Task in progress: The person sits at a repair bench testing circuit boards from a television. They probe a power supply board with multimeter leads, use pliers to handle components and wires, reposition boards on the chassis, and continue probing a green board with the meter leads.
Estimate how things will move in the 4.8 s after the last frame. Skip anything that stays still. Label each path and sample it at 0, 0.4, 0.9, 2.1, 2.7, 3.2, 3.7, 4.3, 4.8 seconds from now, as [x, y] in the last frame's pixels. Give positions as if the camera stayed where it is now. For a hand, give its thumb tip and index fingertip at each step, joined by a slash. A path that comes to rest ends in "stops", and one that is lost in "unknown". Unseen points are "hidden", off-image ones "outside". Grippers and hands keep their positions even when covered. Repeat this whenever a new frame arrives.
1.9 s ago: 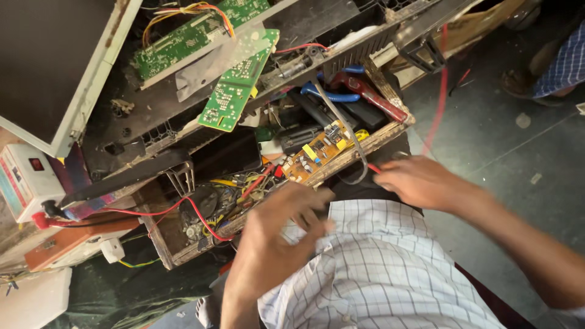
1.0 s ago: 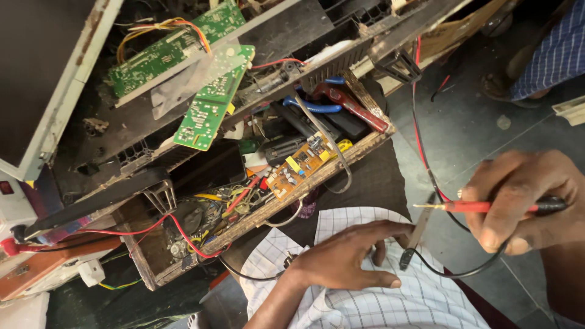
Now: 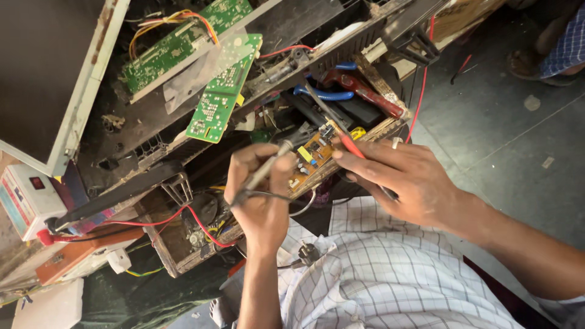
red multimeter probe: [358, 155] [352, 147] [358, 150] [378, 174] [362, 192] stops
black and grey multimeter probe: [262, 173] [267, 147] [259, 149] [260, 157] [266, 161] [270, 164] stops
brown power supply board: [311, 157] [311, 157] [313, 159] [316, 160] [322, 174] stops
left hand: [284, 157]/[273, 147] [285, 138]/[294, 127] [278, 141]/[293, 141] [282, 147]/[292, 150] [287, 153]/[293, 151] [294, 157]/[299, 159] [302, 158]/[300, 160] [298, 162]/[300, 162] [298, 160]/[299, 157]
right hand: [358, 181]/[340, 155] [364, 173]/[333, 150] [350, 170]/[339, 153] [354, 168]/[359, 157] [340, 178]/[340, 169] stops

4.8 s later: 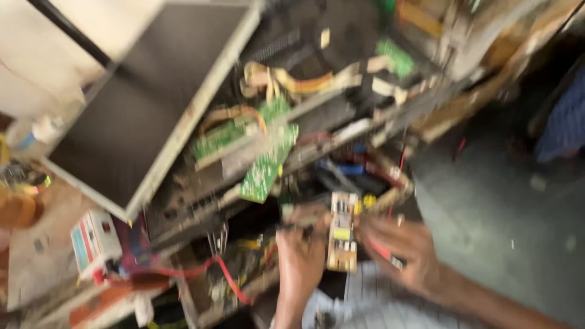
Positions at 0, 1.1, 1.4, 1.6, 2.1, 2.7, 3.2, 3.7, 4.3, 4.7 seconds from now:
red multimeter probe: [380, 250] [381, 249] [380, 248] [378, 248] [378, 239] [379, 234] [378, 232] [381, 236] [375, 237] [376, 235]
black and grey multimeter probe: [300, 224] [302, 223] [302, 222] [301, 223] [299, 231] [317, 254] [331, 266] [332, 268] stops
left hand: [326, 219]/[327, 217] [330, 219]/[330, 219] [328, 217]/[327, 221] [327, 218]/[326, 219] [324, 223]/[320, 216] [336, 240]/[331, 229] [341, 248]/[335, 234] [343, 251]/[337, 235] [340, 257]/[337, 239] [341, 262]/[341, 242]
right hand: [363, 240]/[359, 228] [363, 243]/[358, 227] [362, 242]/[358, 226] [360, 242]/[355, 227] [357, 231]/[354, 220] stops

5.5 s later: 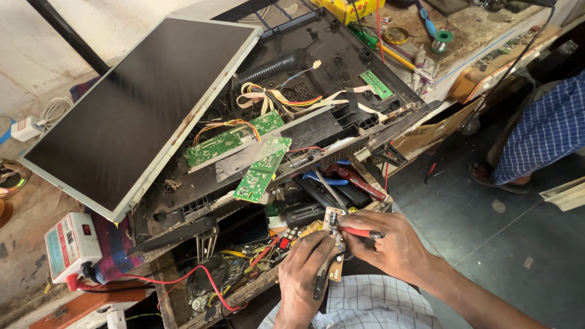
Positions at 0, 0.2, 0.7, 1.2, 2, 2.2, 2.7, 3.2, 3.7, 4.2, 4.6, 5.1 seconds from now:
red multimeter probe: [359, 232] [359, 231] [374, 227] [379, 233] stops
left hand: [333, 259]/[332, 241] [333, 259]/[333, 239] [338, 253]/[328, 239] [342, 252]/[332, 241] [345, 254]/[334, 241] [337, 261]/[331, 242] [342, 255]/[334, 245] [338, 258]/[334, 241] [338, 261]/[335, 242] [338, 257]/[330, 244] [342, 250]/[332, 240] [341, 249]/[332, 238]
right hand: [348, 241]/[341, 221] [347, 241]/[342, 221] [359, 233]/[353, 222] [366, 238]/[359, 229] [362, 242]/[357, 231] [364, 244]/[356, 230] [367, 246]/[358, 234] [360, 239]/[356, 229] [363, 242]/[356, 230] stops

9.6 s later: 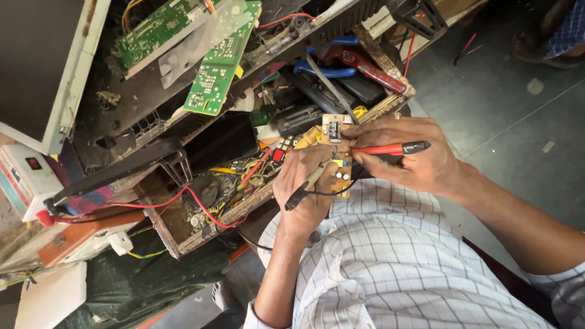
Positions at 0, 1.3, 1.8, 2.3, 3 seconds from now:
red multimeter probe: [384, 149] [388, 148] hidden hidden [399, 120]
black and grey multimeter probe: [307, 186] [330, 178] hidden hidden [302, 159]
brown power supply board: [338, 155] [343, 158] [328, 144] [313, 130] [321, 144]
left hand: [334, 162]/[325, 154] [337, 174]/[339, 161] unknown
right hand: [359, 159]/[356, 144] [372, 160]/[367, 141] unknown

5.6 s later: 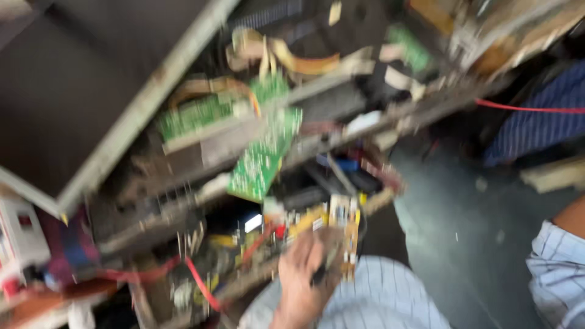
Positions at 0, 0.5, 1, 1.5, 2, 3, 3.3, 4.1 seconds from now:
red multimeter probe: hidden [438, 239] [429, 240] [437, 246] [413, 255] [406, 267] [406, 267] [415, 254]
black and grey multimeter probe: [326, 262] [332, 269] [333, 273] [332, 278] [340, 276] [341, 277] [341, 276] [344, 286]
brown power supply board: [346, 236] [361, 244] [363, 241] [365, 242] [366, 240] [363, 247] stops
left hand: [341, 249]/[333, 239] [357, 249]/[350, 240] [359, 248]/[351, 239] [360, 247]/[350, 241] [357, 245]/[353, 238] [355, 252]/[352, 239] [356, 251]/[355, 239] [358, 262]/[354, 247]

